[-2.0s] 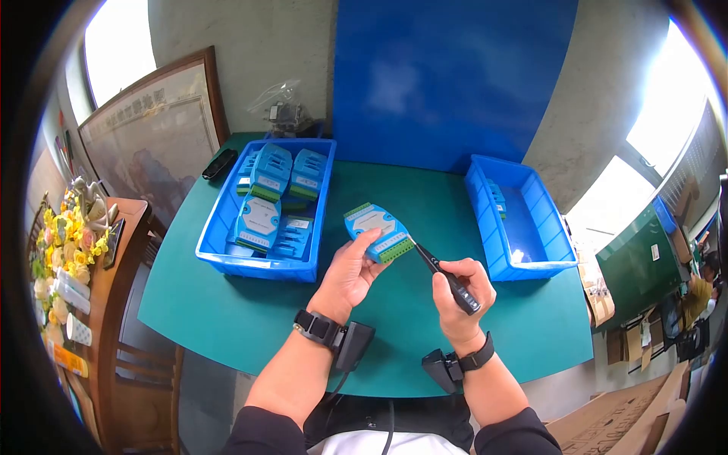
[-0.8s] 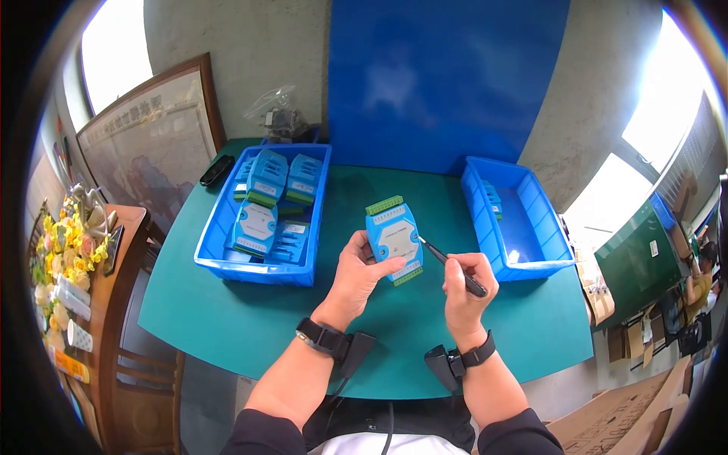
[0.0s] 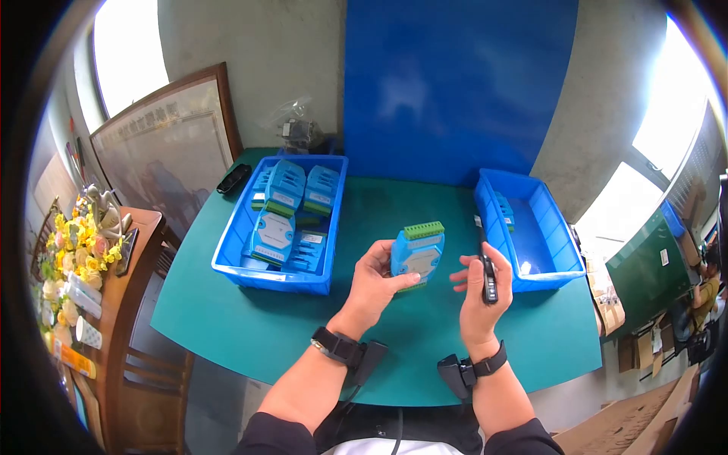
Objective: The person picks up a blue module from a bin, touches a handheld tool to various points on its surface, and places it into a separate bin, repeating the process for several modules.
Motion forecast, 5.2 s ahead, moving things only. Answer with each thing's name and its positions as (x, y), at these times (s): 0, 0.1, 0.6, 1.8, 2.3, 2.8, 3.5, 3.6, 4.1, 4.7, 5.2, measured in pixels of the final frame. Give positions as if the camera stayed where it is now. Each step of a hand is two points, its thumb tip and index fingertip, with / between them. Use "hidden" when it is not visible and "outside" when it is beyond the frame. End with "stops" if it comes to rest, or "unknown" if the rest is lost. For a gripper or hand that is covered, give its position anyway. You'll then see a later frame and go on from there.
black electric toothbrush: (487, 267) (483, 266) (469, 272) (460, 300) (460, 262) (576, 227) (549, 221) (542, 224) (514, 238) (462, 262) (524, 260)
blue module with green terminals: (416, 256) (426, 258) (421, 247) (413, 239) (425, 249) (537, 210) (527, 217) (526, 218) (519, 214) (524, 221) (524, 221)
left hand: (420, 278)/(410, 248) (420, 283)/(415, 248) (398, 269)/(377, 220) (418, 270)/(399, 233) (412, 256)/(405, 248) (420, 263)/(420, 255) (423, 267)/(423, 258) (424, 268)/(424, 258) (423, 272)/(425, 263) (407, 275)/(402, 260) (303, 259)/(258, 219)
right hand: (473, 262)/(479, 248) (479, 253)/(469, 248) (452, 263)/(453, 253) (444, 290)/(447, 270) (425, 286)/(452, 254) (558, 216)/(563, 220) (532, 230)/(546, 221) (529, 234)/(542, 223) (521, 228)/(527, 211) (448, 273)/(453, 260) (516, 268)/(522, 256)

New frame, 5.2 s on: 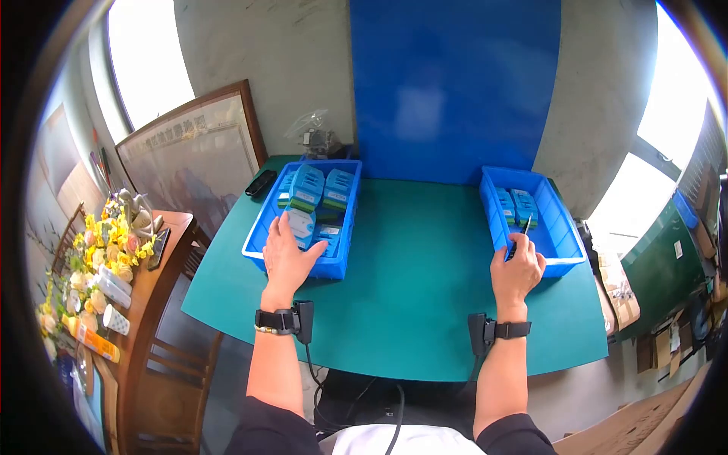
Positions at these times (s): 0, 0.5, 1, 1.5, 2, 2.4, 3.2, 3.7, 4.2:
black electric toothbrush: (516, 242) (516, 242) (516, 241) (514, 240) (477, 244) (477, 246) (447, 251) (440, 250) (469, 241)
blue module with recessed green sockets: (299, 227) (299, 227) (295, 235) (317, 211) (404, 235) stops
left hand: (320, 245)/(282, 212) (316, 255)/(280, 218) (299, 238)/(272, 215) (314, 216)/(306, 206) (393, 232)/(403, 226) (388, 226)/(402, 225) (377, 220)/(396, 224) (381, 224)/(397, 226) (403, 241)/(394, 218)
right hand: (509, 250)/(514, 239) (510, 249)/(512, 237) (507, 251)/(512, 239) (506, 250)/(510, 238) (463, 248)/(473, 227) (469, 241)/(473, 231) (440, 240)/(432, 241) (440, 238)/(430, 241) (458, 229)/(457, 218)

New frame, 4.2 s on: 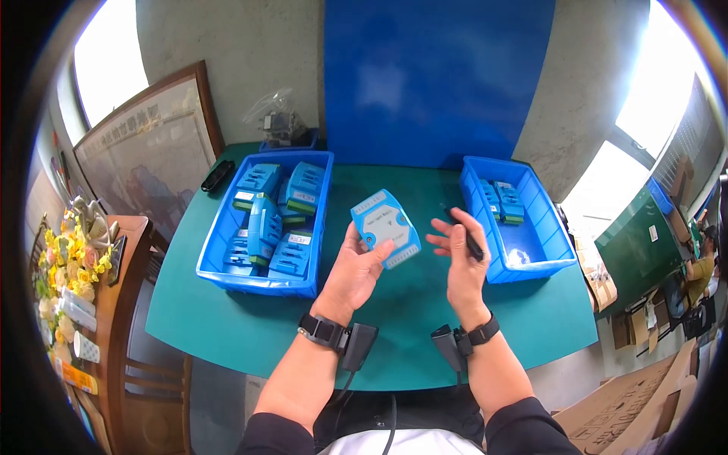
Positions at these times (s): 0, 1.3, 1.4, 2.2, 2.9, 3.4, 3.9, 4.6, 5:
black electric toothbrush: (468, 239) (449, 253) (461, 247) (453, 244) (443, 271) (447, 243) (524, 232) (523, 240) (451, 242)
blue module with recessed green sockets: (386, 229) (382, 243) (382, 244) (403, 233) (391, 228) (400, 235) (488, 191) (506, 237) (506, 239)
left hand: (391, 241)/(377, 213) (373, 225)/(363, 216) (376, 228)/(359, 217) (411, 258)/(407, 231) (404, 253)/(391, 232) (407, 265)/(400, 229) (407, 249)/(404, 231) (406, 253)/(404, 239) (395, 231)/(390, 211)
right hand: (456, 226)/(452, 213) (446, 242)/(429, 251) (459, 234)/(442, 242) (432, 238)/(444, 221) (430, 263)/(422, 258) (416, 248)/(433, 220) (500, 216)/(516, 203) (515, 244)/(519, 238) (440, 230)/(441, 221)

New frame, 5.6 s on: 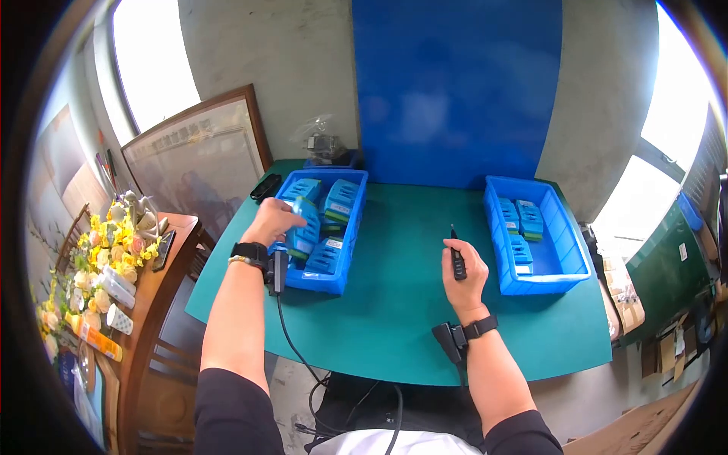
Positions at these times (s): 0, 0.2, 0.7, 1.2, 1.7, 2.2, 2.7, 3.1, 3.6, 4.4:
black electric toothbrush: (457, 257) (459, 255) (458, 254) (459, 253) (455, 268) (470, 252) (452, 255) (447, 265) (452, 273) (468, 265)
blue module with green terminals: (303, 227) (316, 196) (420, 242) (407, 245) (407, 244) (411, 233) (417, 228) (393, 238) (403, 241) (405, 246)
left hand: (307, 221)/(291, 211) (306, 186)/(298, 184) (399, 227)/(411, 232) (388, 228)/(406, 234) (389, 228)/(403, 233) (397, 229)/(406, 226) (398, 225)/(413, 231) (378, 219)/(397, 222) (387, 223)/(409, 227) (373, 219)/(413, 225)
right hand: (450, 250)/(449, 242) (451, 247)/(452, 239) (442, 242)/(440, 237) (460, 246)/(450, 239) (444, 259)/(438, 260) (462, 241)/(461, 235) (435, 249)/(446, 238) (426, 258)/(437, 247) (430, 255)/(427, 275) (459, 243)/(450, 258)

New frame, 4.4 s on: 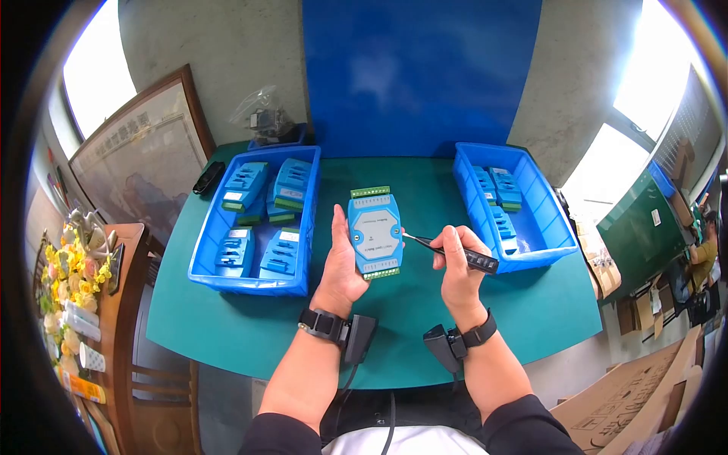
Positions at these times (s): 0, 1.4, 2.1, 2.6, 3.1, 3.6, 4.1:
black electric toothbrush: (457, 253) (474, 234) (442, 248) (456, 259) (476, 242) (451, 237) (547, 219)
blue module with green terminals: (375, 233) (398, 248) (400, 230) (391, 228) (384, 223) (411, 220) (533, 219)
left hand: (334, 205)/(382, 207) (371, 224)/(401, 219) (377, 219)/(403, 217) (387, 232)/(365, 214) (379, 230)/(361, 209) (394, 231)/(383, 193) (387, 226)/(379, 206)
right hand: (444, 228)/(434, 245) (460, 216)/(457, 210) (423, 238)/(428, 219) (448, 234)/(425, 247) (468, 217)/(455, 217) (415, 243)/(440, 219) (530, 225)/(551, 211)

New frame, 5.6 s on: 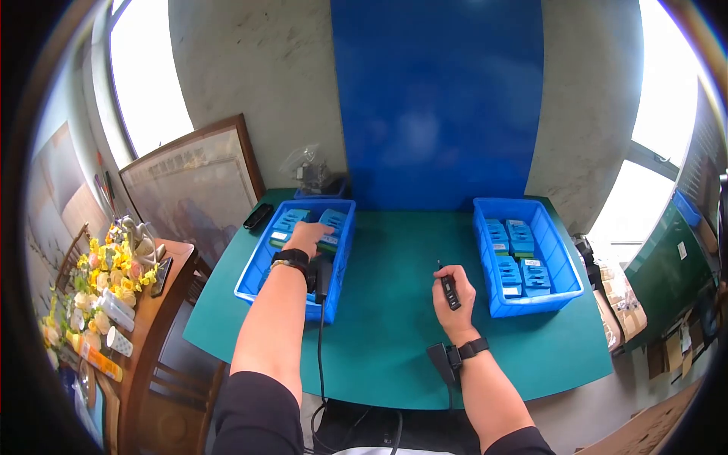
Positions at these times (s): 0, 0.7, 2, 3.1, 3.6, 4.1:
black electric toothbrush: (448, 288) (467, 283) (466, 286) (451, 304) (466, 288) (446, 295)
blue module with green terminals: (331, 229) (404, 267) (395, 267) (408, 267) (424, 268) (399, 267)
left hand: (330, 228)/(323, 230) (398, 266)/(406, 263) (401, 275)/(403, 267) (415, 298)/(415, 265) (412, 290)/(415, 263) (384, 261)/(403, 254)
right hand: (441, 280)/(443, 275) (454, 267)/(454, 258) (446, 274)/(445, 274) (429, 289)/(427, 282) (431, 281)/(454, 269) (426, 288)/(437, 266)

